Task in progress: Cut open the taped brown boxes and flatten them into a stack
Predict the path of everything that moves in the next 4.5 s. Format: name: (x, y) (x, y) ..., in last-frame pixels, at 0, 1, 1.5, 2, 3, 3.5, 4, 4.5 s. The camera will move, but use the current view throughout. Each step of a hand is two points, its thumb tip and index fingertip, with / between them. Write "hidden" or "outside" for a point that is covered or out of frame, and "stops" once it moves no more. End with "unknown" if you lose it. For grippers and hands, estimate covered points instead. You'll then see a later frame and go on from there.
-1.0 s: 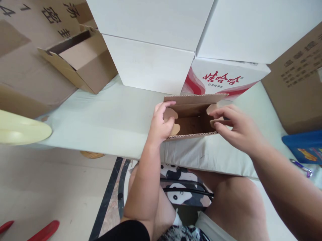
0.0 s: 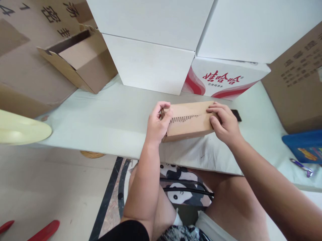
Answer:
brown cardboard box with clear tape: (190, 121) (191, 120) (206, 97) (212, 93) (207, 124) (206, 126) (208, 126) (214, 132)
white pen-shaped craft knife: (243, 145) (243, 145) (243, 145) (243, 145) (243, 145) (228, 133) (270, 134) hidden
left hand: (172, 109)/(170, 109) (179, 139)/(176, 117) (174, 113)/(166, 100) (183, 113)/(184, 114) (182, 113)/(177, 103) (187, 117)/(185, 111) (189, 118)/(185, 112) (194, 125)/(193, 119)
right hand: (211, 117)/(206, 113) (219, 115)/(215, 112) (220, 127)/(218, 118) (219, 131)/(225, 111) (223, 147)/(222, 135) (228, 135)/(228, 130) (267, 126)/(272, 129) unknown

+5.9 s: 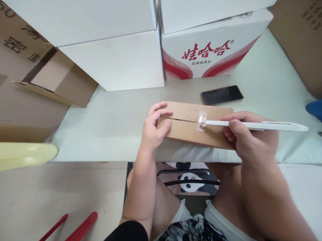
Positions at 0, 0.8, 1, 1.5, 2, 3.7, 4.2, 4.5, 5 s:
brown cardboard box with clear tape: (195, 125) (195, 124) (195, 124) (195, 124) (195, 124) (197, 127) (197, 126) (196, 125) (201, 135)
white pen-shaped craft knife: (254, 125) (247, 130) (252, 129) (255, 130) (256, 133) hidden hidden hidden hidden
left hand: (170, 120)/(171, 115) (170, 120)/(171, 116) (169, 120)/(172, 116) (169, 120)/(172, 116) (169, 121)/(171, 116) (169, 122)/(170, 120) (168, 119)/(167, 117) (164, 117)/(156, 118) (167, 134)/(172, 128)
right hand: (223, 120)/(221, 123) (218, 123)/(215, 128) (222, 122)/(219, 128) (225, 122)/(222, 129) (225, 124)/(221, 130) (228, 114)/(230, 115) (238, 125)/(238, 134) (242, 126)/(228, 122) (245, 142)/(217, 136)

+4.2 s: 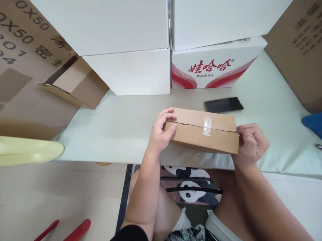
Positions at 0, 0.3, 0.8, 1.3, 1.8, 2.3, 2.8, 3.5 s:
brown cardboard box with clear tape: (202, 131) (202, 130) (207, 139) (208, 141) (208, 142) (206, 143) stops
left hand: (176, 123)/(175, 121) (173, 121)/(165, 122) (176, 136)/(179, 132) (181, 140)/(185, 132) (182, 141)/(184, 136) (179, 139)/(183, 136) (173, 149)/(181, 141) (171, 155)/(179, 150)
right hand: (240, 132)/(240, 140) (243, 133)/(231, 129) (247, 147)/(221, 141) (251, 150)/(221, 145) (251, 149)/(223, 145) (248, 150)/(220, 144) (265, 154)/(224, 147) (263, 148)/(228, 146)

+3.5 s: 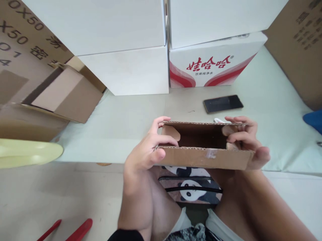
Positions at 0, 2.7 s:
brown cardboard box with clear tape: (202, 144) (226, 126)
left hand: (167, 157)/(178, 151) (151, 148)/(143, 120)
right hand: (263, 148)/(227, 146) (233, 117)/(232, 123)

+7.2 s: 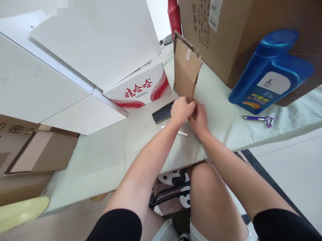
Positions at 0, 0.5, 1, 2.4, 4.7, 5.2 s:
brown cardboard box with clear tape: (186, 69) (183, 66) (180, 63) stops
brown cardboard box with handle tabs: (40, 150) (40, 150) (40, 150) (40, 150) (112, 134) (138, 129)
right hand: (189, 114)/(189, 104) (191, 114)/(192, 106) (191, 114)/(191, 108) (122, 137)/(125, 137) (92, 143)/(97, 149) unknown

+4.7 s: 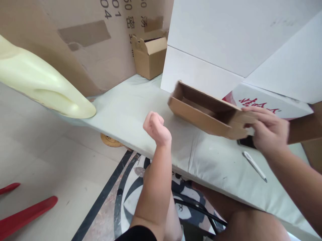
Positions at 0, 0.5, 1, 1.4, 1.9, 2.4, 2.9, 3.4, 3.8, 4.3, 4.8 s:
brown cardboard box with handle tabs: (209, 112) (227, 129) (240, 143) (239, 144) (242, 143) (245, 146) (244, 147) (235, 148) (231, 145) (225, 140) (239, 157)
left hand: (152, 110)/(157, 128) (208, 109)/(202, 104) (217, 116)/(214, 118) (246, 129)/(232, 116) (261, 138)/(243, 129) (266, 144)/(252, 132) (263, 135)/(249, 150) (260, 140)/(240, 132) (245, 130)/(231, 125) (224, 121)/(218, 119) (250, 135)/(237, 130)

